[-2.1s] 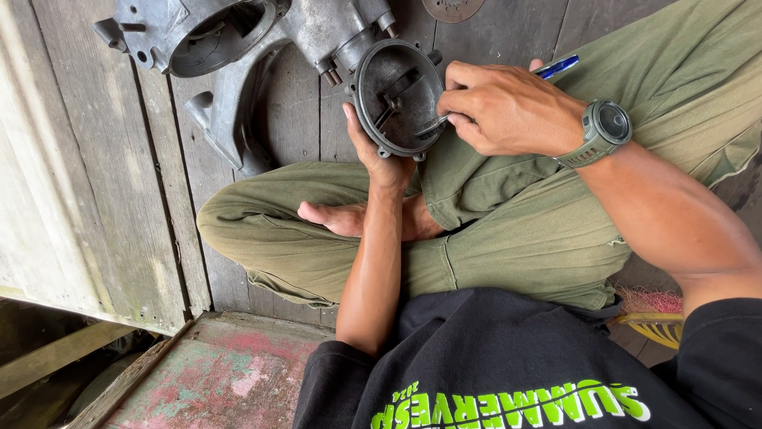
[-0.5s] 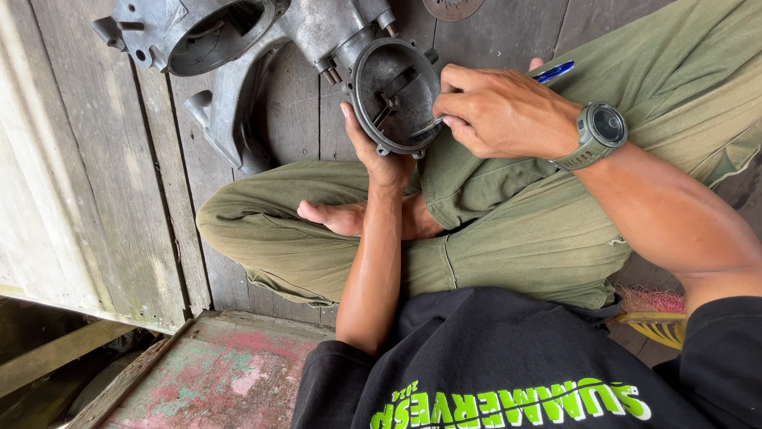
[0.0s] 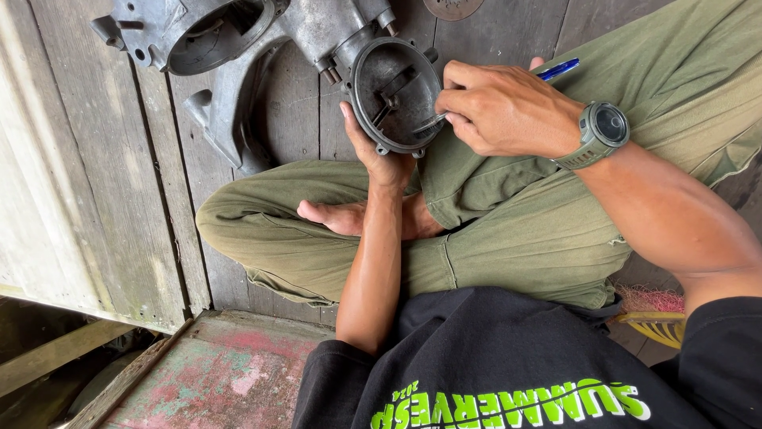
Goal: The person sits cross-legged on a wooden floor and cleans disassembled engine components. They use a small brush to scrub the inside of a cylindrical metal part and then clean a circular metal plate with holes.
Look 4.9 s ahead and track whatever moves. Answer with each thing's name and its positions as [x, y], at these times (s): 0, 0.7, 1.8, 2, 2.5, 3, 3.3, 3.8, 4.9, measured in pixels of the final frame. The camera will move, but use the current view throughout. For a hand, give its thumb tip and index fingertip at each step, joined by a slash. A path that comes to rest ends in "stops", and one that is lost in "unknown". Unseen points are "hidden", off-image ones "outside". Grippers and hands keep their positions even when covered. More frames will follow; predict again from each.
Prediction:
round gray metal clutch cover: [396, 95] [397, 96] [403, 97] [406, 97] [412, 99] [419, 102] stops
blue-handled toothbrush: [497, 95] [502, 86] [508, 74] [512, 70] [514, 59] [513, 55] [511, 52] [512, 56] [517, 57]
left hand: [342, 105]/[384, 66] [342, 105]/[382, 65] [346, 103]/[392, 63] [350, 103]/[393, 66] [355, 101]/[406, 70] [363, 99]/[410, 70] [365, 99]/[412, 70] [368, 99]/[419, 71] [365, 101]/[419, 71]
right hand: [455, 114]/[449, 114] [461, 103]/[458, 105] [464, 93]/[465, 93] [465, 88]/[467, 84] [466, 80]/[466, 75] [463, 72]/[462, 67] [460, 69]/[456, 64] [461, 75]/[455, 68] [468, 72]/[464, 68]

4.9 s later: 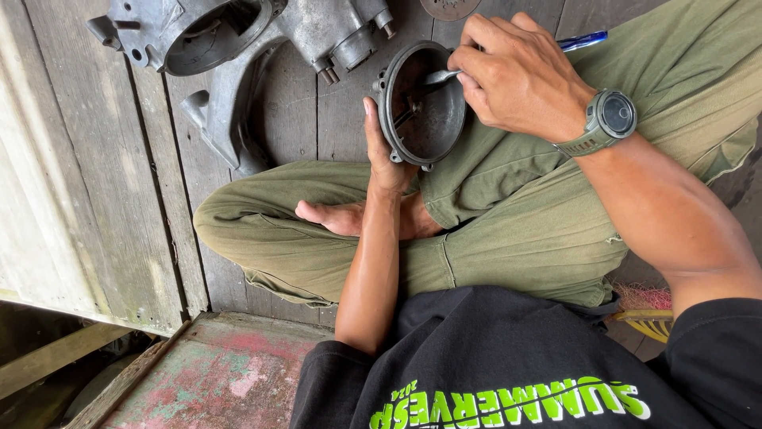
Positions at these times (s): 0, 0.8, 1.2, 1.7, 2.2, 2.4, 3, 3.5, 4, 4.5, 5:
round gray metal clutch cover: [423, 102] [413, 101] [415, 102] [408, 112] [393, 117] [392, 112] [382, 138] stops
blue-handled toothbrush: [516, 57] [508, 58] [500, 57] [493, 66] [477, 97] [479, 107] [469, 130] [469, 136] [461, 150] [468, 133] [467, 138]
left hand: [364, 102]/[418, 72] [354, 103]/[399, 68] [359, 102]/[406, 72] [352, 112]/[395, 101] [335, 116]/[391, 85] [334, 123]/[376, 85] [323, 151]/[376, 105] [322, 153]/[365, 116] [318, 147]/[358, 108] [322, 148]/[363, 106] [324, 151]/[369, 107]
right hand: [466, 72]/[463, 69] [464, 72]/[460, 67] [461, 69]/[454, 62] [456, 78]/[447, 74] [444, 101]/[436, 93] [446, 112]/[434, 104] [451, 138]/[424, 134] [461, 144]/[426, 135] [440, 157]/[425, 145] [445, 142]/[441, 137] [447, 144]/[445, 141]

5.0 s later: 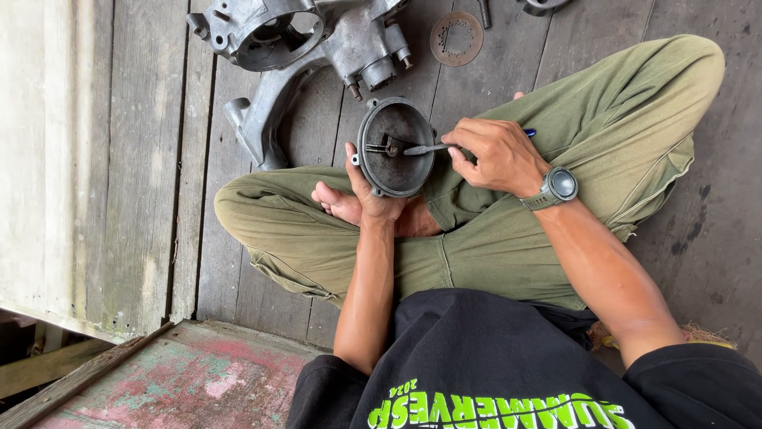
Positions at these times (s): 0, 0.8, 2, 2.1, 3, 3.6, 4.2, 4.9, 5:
right hand: [452, 146]/[450, 144] [453, 141]/[446, 135] [451, 152]/[444, 147] [450, 156]/[442, 154] [450, 143]/[442, 137] [444, 151]/[435, 147] [446, 145]/[439, 142] [445, 147]/[438, 146] [448, 143]/[441, 140]

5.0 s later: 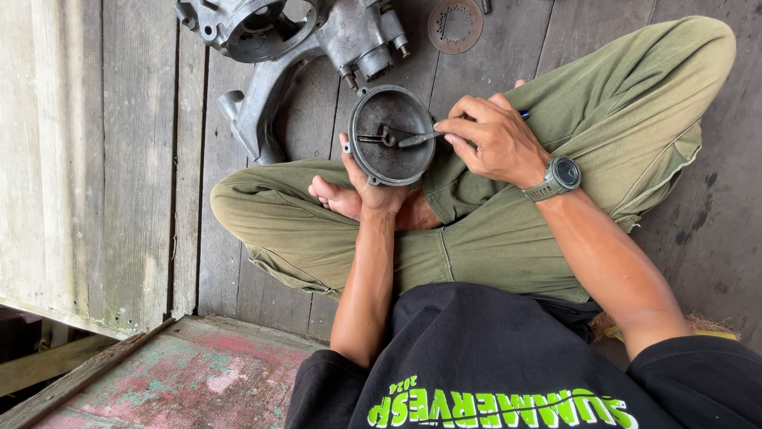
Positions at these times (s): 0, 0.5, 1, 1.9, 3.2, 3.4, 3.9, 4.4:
round gray metal clutch cover: [392, 135] [405, 120] [494, 45] [492, 34] [472, 61] stops
blue-handled toothbrush: [463, 129] [497, 96] hidden hidden [479, 104] [462, 133] [475, 115] [465, 126]
circular metal drum with holes: hidden outside outside outside [436, 77] [423, 113] [408, 137] [410, 134]
left hand: [338, 143]/[382, 111] [342, 135]/[398, 95] [465, 55]/[480, 23] [526, 71]/[472, 7] [370, 99]/[413, 76] [346, 108]/[425, 100] [353, 102]/[394, 115] [368, 112]/[406, 100]
right hand: [446, 134]/[440, 132] [483, 98]/[475, 92] outside [530, 8]/outside [450, 133]/[442, 97] [435, 164]/[428, 127] [457, 120]/[451, 104] [440, 128]/[437, 117]

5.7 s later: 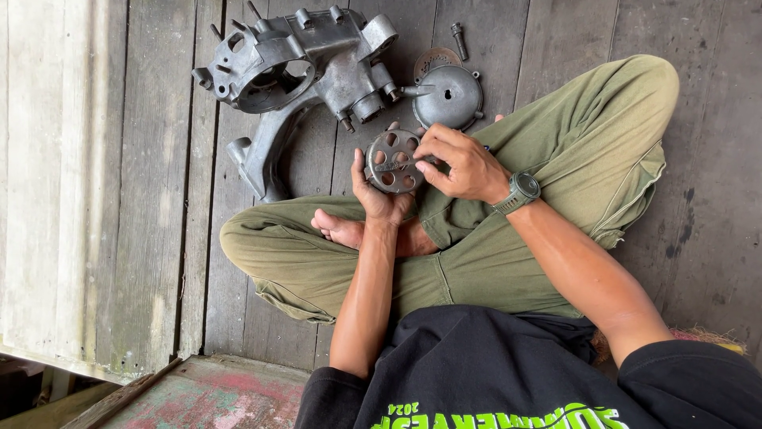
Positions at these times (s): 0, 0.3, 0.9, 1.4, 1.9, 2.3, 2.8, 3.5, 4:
left hand: [354, 147]/[390, 130] [355, 143]/[393, 124] [354, 150]/[390, 131] [355, 149]/[382, 150] [353, 144]/[381, 150] [355, 148]/[381, 152] [356, 145]/[380, 151] [352, 129]/[383, 137] [354, 132]/[386, 135]

